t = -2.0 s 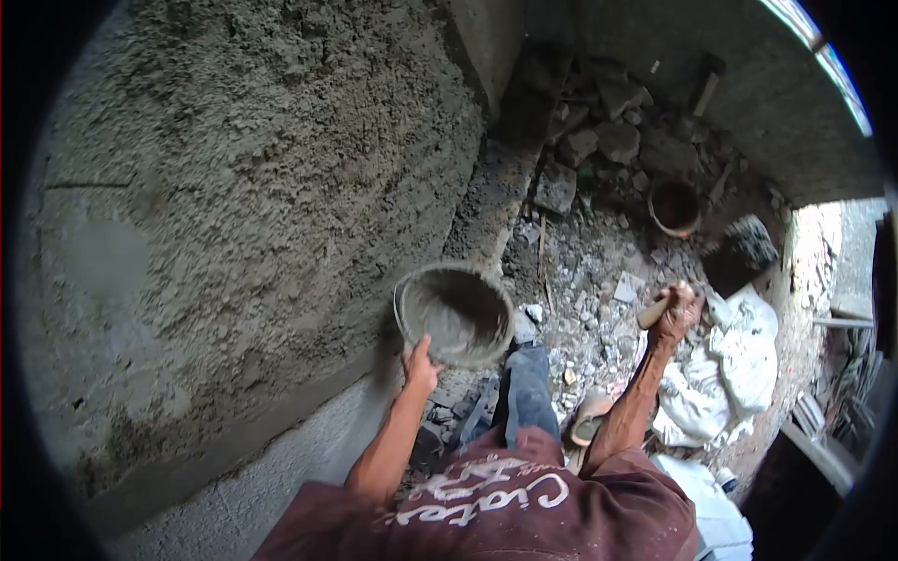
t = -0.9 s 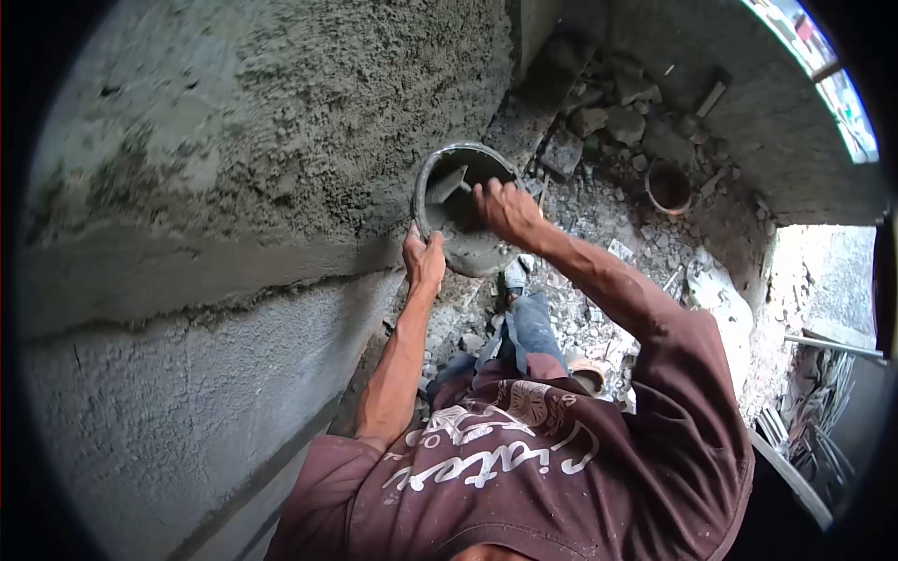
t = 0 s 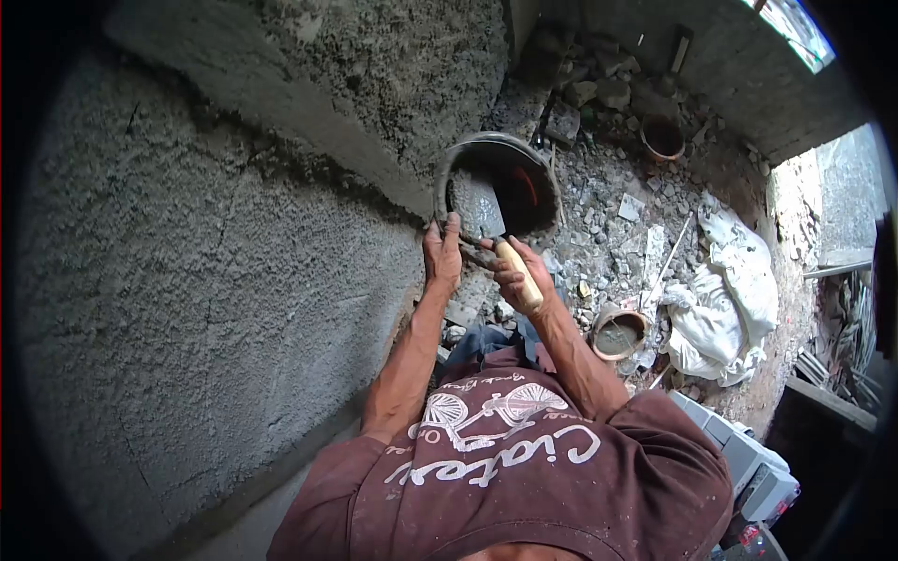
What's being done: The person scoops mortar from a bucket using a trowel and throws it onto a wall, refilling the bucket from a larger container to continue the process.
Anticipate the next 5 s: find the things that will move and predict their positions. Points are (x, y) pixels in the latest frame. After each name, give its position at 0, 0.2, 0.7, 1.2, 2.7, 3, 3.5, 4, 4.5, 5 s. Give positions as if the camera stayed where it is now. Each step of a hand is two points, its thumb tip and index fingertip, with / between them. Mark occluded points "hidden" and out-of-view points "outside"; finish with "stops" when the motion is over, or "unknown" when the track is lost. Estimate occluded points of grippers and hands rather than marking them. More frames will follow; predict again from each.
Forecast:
steel trowel with wooden handle: (491, 231) (559, 189) (493, 65) (499, 101) (554, 180) (747, 130) (293, 233) (685, 295) (674, 315) (604, 349)
cement-coated bucket with gray rim: (497, 196) (473, 190) (456, 262) (487, 195) (500, 182) (461, 247) (440, 305) (529, 202) (674, 108) (658, 134)
left hand: (453, 212)/(452, 205) (448, 199)/(448, 203) (455, 223)/(440, 232) (481, 145)/(473, 143) (483, 165)/(482, 168) (452, 221)/(442, 234) (429, 298)/(429, 301) (546, 179)/(535, 171) (661, 100)/(631, 101) (423, 319)/(416, 327)
right hand: (515, 234)/(485, 237) (593, 208)/(562, 204) (503, 98)/(508, 95) (531, 100)/(538, 107) (582, 186)/(555, 198) (720, 120)/(721, 125) (344, 257)/(342, 236) (680, 286)/(681, 294) (657, 309)/(655, 315) (587, 356)/(588, 358)

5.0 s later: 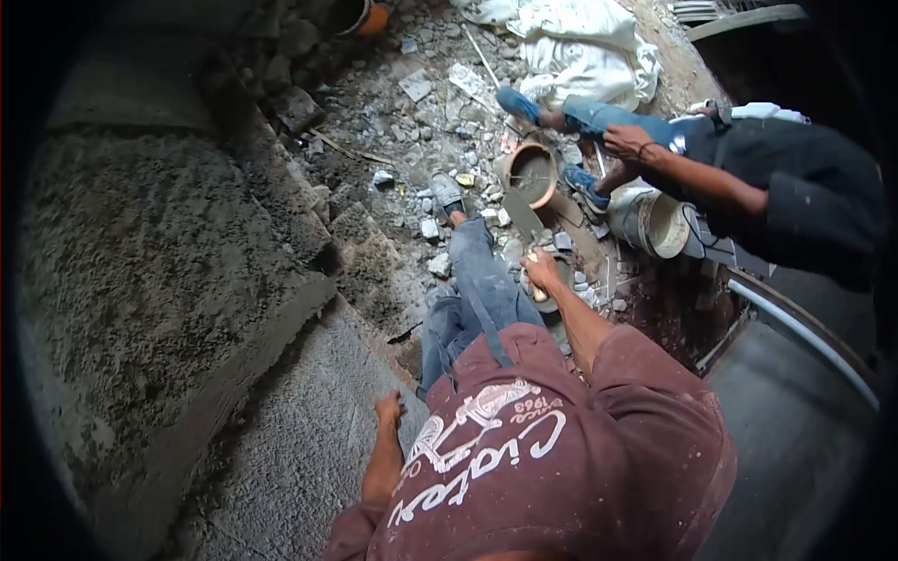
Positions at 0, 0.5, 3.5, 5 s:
steel trowel with wooden handle: (528, 231) (543, 206) (371, 60) (404, 135)
left hand: (396, 381)/(401, 390) (427, 369)/(428, 370) unknown
right hand: (522, 255)/(526, 252) (564, 193)/(550, 195) (350, 86)/(355, 84) (407, 156)/(408, 158)

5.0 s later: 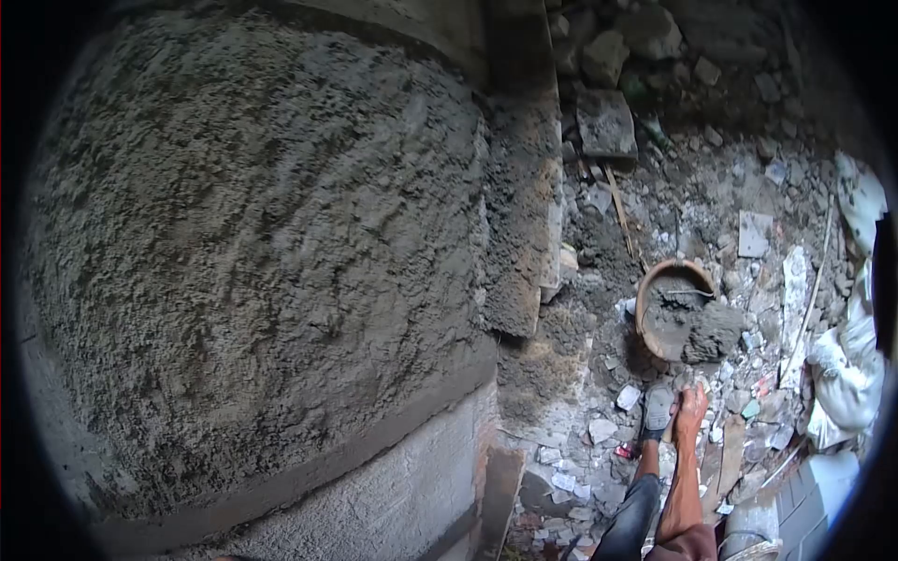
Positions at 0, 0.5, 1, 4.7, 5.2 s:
steel trowel with wooden handle: (709, 348) hidden hidden (289, 434) (565, 381)

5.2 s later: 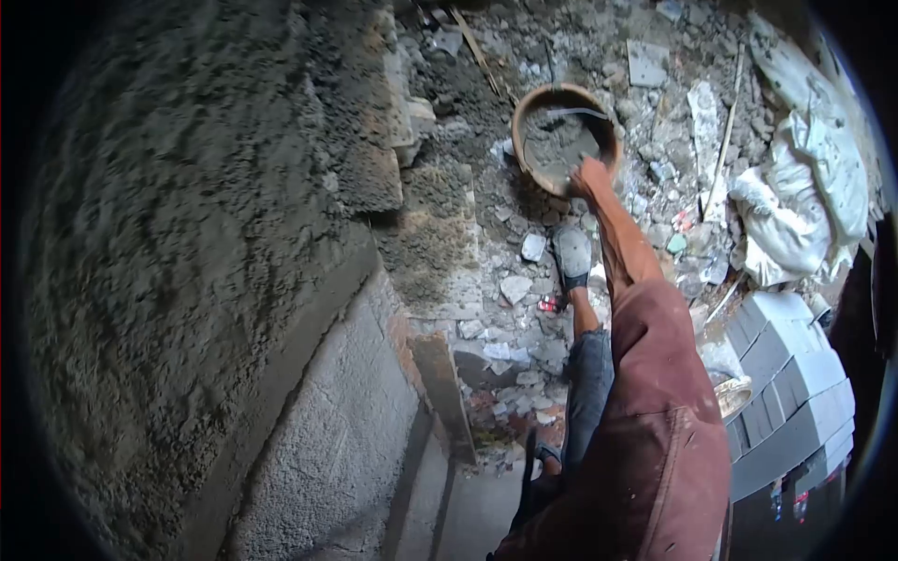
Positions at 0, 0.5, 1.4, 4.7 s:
steel trowel with wooden handle: (438, 243) (575, 164) (132, 412) hidden

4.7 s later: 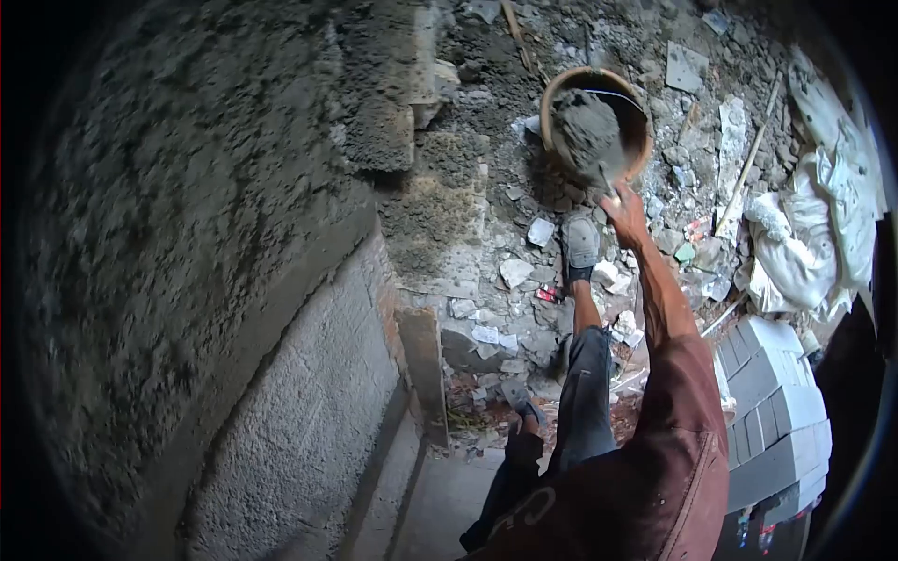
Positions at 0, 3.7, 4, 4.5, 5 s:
steel trowel with wooden handle: hidden hidden (654, 191) (691, 322) (616, 243)
orange-rimmed mortar bucket: (596, 128) (596, 128) (596, 128) (595, 127) (555, 250)

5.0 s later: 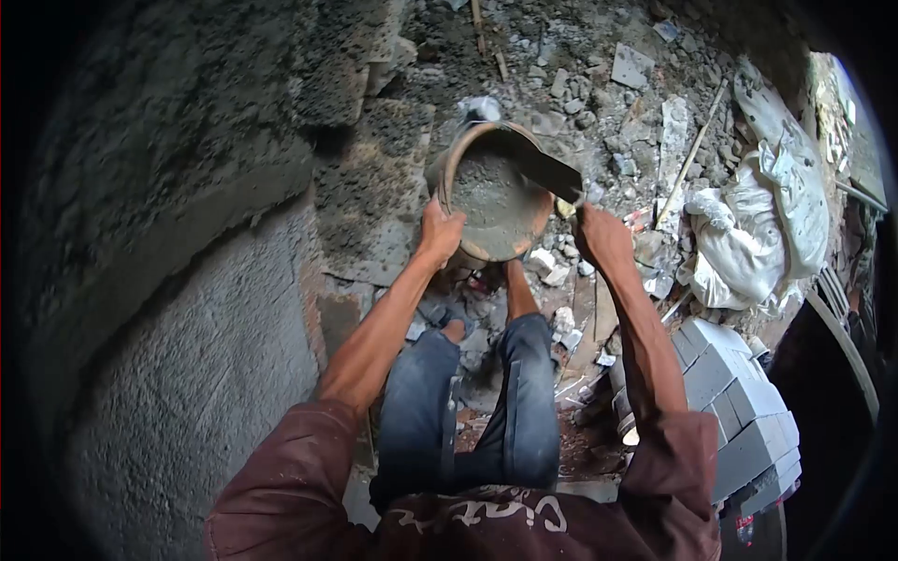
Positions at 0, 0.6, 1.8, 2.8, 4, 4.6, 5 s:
steel trowel with wooden handle: (558, 182) (352, 413) hidden outside hidden (317, 504) outside
orange-rimmed mortar bucket: (494, 191) (312, 431) (280, 514) outside (261, 487) (257, 560) outside
left hand: (460, 210)/(454, 187) (302, 436)/(297, 416) (295, 519)/(280, 494) outside/(320, 557) (276, 501)/(263, 477) (280, 548)/(260, 514) outside/(286, 534)
right hand: (575, 217)/(581, 215) (404, 471)/(407, 425) unknown

